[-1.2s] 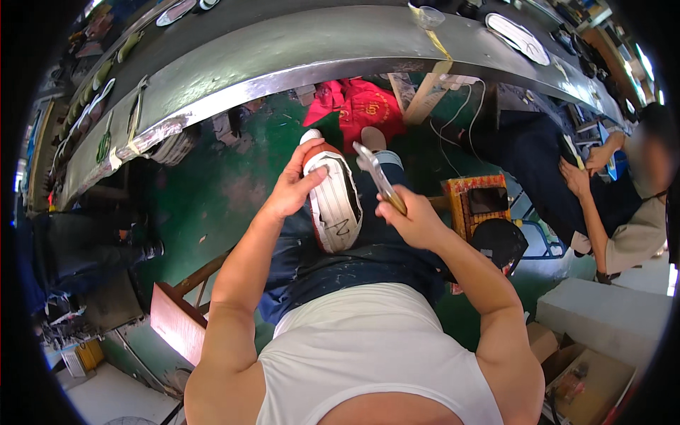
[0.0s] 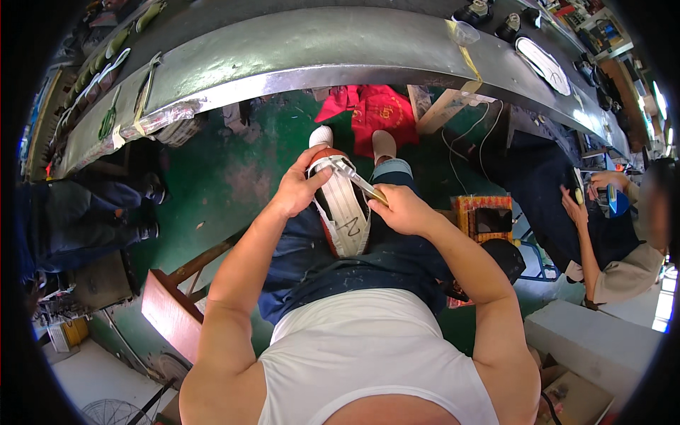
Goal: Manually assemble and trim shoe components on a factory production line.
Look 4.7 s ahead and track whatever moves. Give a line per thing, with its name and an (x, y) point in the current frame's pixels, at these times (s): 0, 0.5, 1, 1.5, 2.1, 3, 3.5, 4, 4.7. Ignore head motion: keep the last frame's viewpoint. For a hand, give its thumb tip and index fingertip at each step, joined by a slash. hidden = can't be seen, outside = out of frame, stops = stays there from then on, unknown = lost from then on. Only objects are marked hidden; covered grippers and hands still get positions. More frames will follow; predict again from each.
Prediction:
orange shoe upper on a last: (341, 204) (344, 205) (333, 192) (326, 219) (308, 177) (354, 232) (362, 226) (385, 191) (366, 198)
lasting pliers with yellow handles: (361, 183) (366, 191) (402, 211) (387, 273) (413, 41) (424, 57) (424, 57) (424, 57) (417, 51)
left hand: (331, 171)/(327, 147) (329, 163)/(331, 149) (335, 226)/(337, 184) (335, 260)/(341, 253) (323, 206)/(282, 143) (350, 230)/(342, 178) (329, 188)/(348, 169) (389, 169)/(386, 138) (357, 178)/(359, 144)
right hand: (371, 204)/(376, 200) (382, 216)/(381, 206) (398, 246)/(395, 216) (348, 243)/(359, 231) (406, 58)/(428, 45) (373, 194)/(349, 207) (388, 217)/(376, 238) (410, 183)/(407, 192) (417, 64)/(434, 60)

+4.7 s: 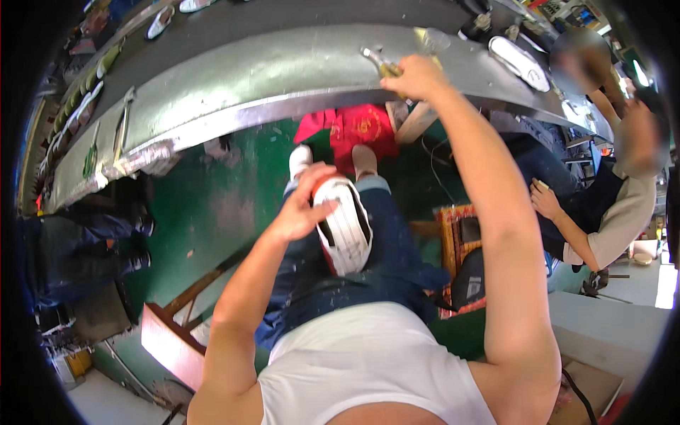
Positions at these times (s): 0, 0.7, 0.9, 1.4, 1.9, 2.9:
orange shoe upper on a last: (343, 223) (335, 226) (332, 226) (333, 225) (336, 224) (361, 224)
lasting pliers with yellow handles: (384, 66) (355, 216) (346, 205) (350, 209) (342, 197) (403, 224)
left hand: (332, 204)/(331, 169) (319, 193)/(317, 173) (315, 193)/(312, 174) (315, 190)/(312, 175) (325, 203)/(313, 176) (356, 255)/(349, 218)
right hand: (385, 79)/(403, 71) (352, 230)/(347, 239) (352, 223)/(362, 226) (368, 233)/(374, 228) (352, 218)/(365, 211) (400, 244)/(401, 242)

